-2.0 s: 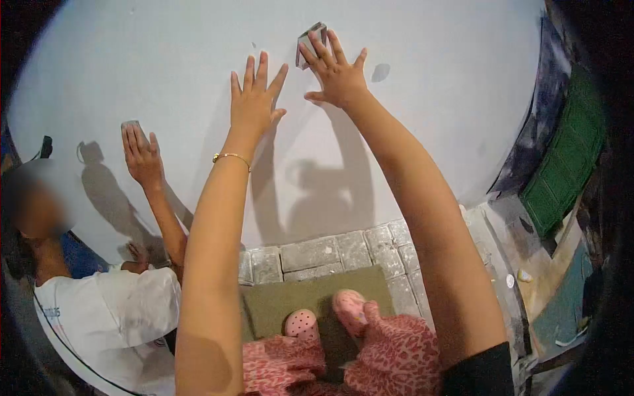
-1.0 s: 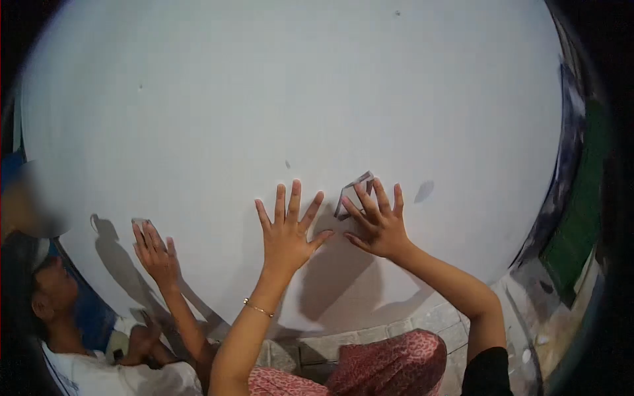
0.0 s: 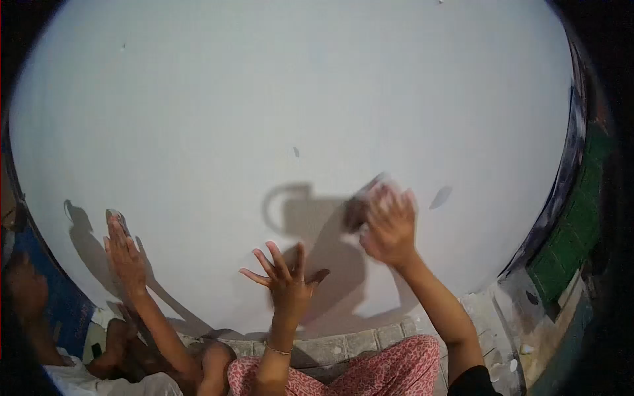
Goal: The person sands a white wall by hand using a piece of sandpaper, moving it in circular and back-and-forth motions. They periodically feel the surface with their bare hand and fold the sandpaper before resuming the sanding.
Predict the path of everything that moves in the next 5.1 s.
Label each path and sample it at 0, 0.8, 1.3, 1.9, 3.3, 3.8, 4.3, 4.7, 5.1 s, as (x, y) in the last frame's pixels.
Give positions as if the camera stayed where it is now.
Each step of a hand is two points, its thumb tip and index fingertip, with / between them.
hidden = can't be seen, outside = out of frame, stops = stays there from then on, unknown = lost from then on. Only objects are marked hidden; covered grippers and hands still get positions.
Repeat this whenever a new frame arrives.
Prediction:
folded piece of sandpaper: (368, 202) (327, 252) (353, 220) (341, 224) stops
left hand: (325, 272)/(299, 242) (330, 288)/(265, 270) (333, 288)/(271, 268) (352, 280)/(322, 248) (358, 270)/(343, 241) stops
right hand: (363, 229)/(361, 209) (351, 266)/(326, 255) (370, 241)/(346, 224) (353, 252)/(338, 234) outside unknown

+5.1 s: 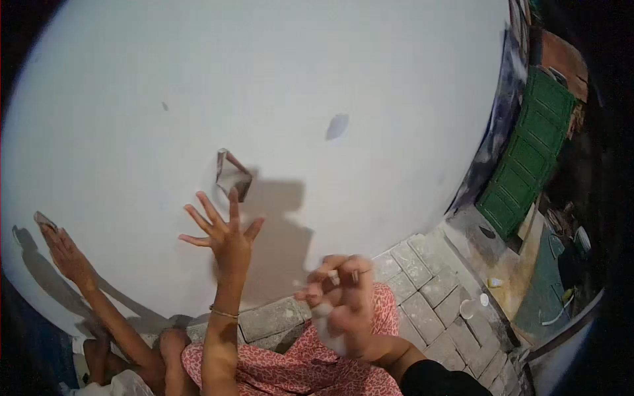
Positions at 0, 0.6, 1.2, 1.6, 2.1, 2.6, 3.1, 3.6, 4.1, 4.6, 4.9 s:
folded piece of sandpaper: (233, 175) (233, 175) (234, 174) hidden hidden hidden hidden (234, 172) (238, 178) (240, 211) hidden
right hand: (356, 314)/(342, 272) outside/(149, 367) (124, 393)/(121, 363) (112, 388)/(110, 369) outside outside/(114, 365) outside/(141, 363) outside/(150, 354) (336, 235)/(273, 218) (240, 283)/(225, 243) (215, 295)/(198, 254)

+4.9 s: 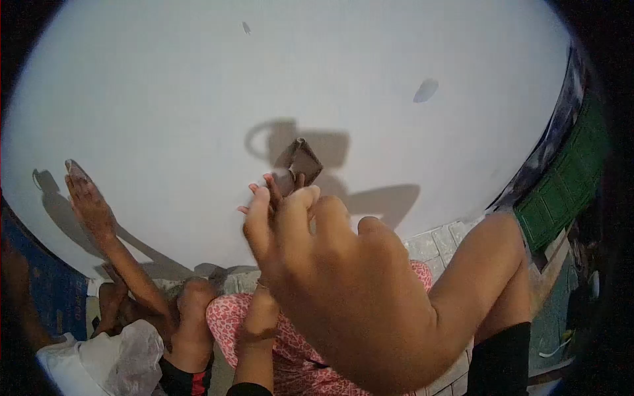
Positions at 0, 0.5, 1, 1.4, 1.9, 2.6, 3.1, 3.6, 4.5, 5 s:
folded piece of sandpaper: hidden hidden hidden (303, 161) (317, 147) (335, 20) (296, 93) (320, 54) (318, 64) (318, 64)
right hand: (295, 252)/(282, 200) (259, 308)/(231, 241) (261, 305)/(235, 235) (285, 240)/(275, 209) (323, 181)/(304, 155) (346, 66)/(325, 28) (318, 128)/(278, 110) (325, 100)/(296, 64) (315, 110)/(292, 76) (316, 109)/(293, 76)

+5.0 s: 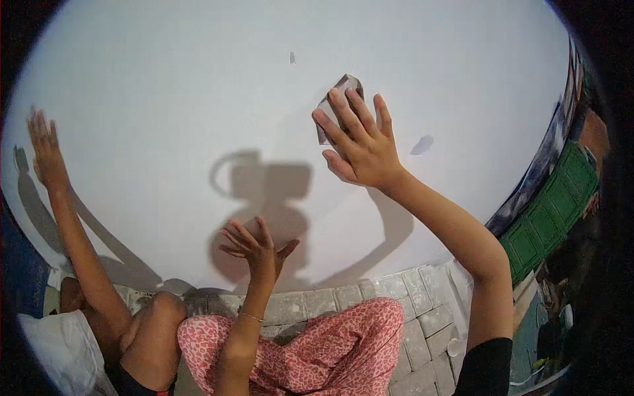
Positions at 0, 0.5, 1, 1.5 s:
folded piece of sandpaper: (340, 108) (340, 108) (340, 108) (325, 104)

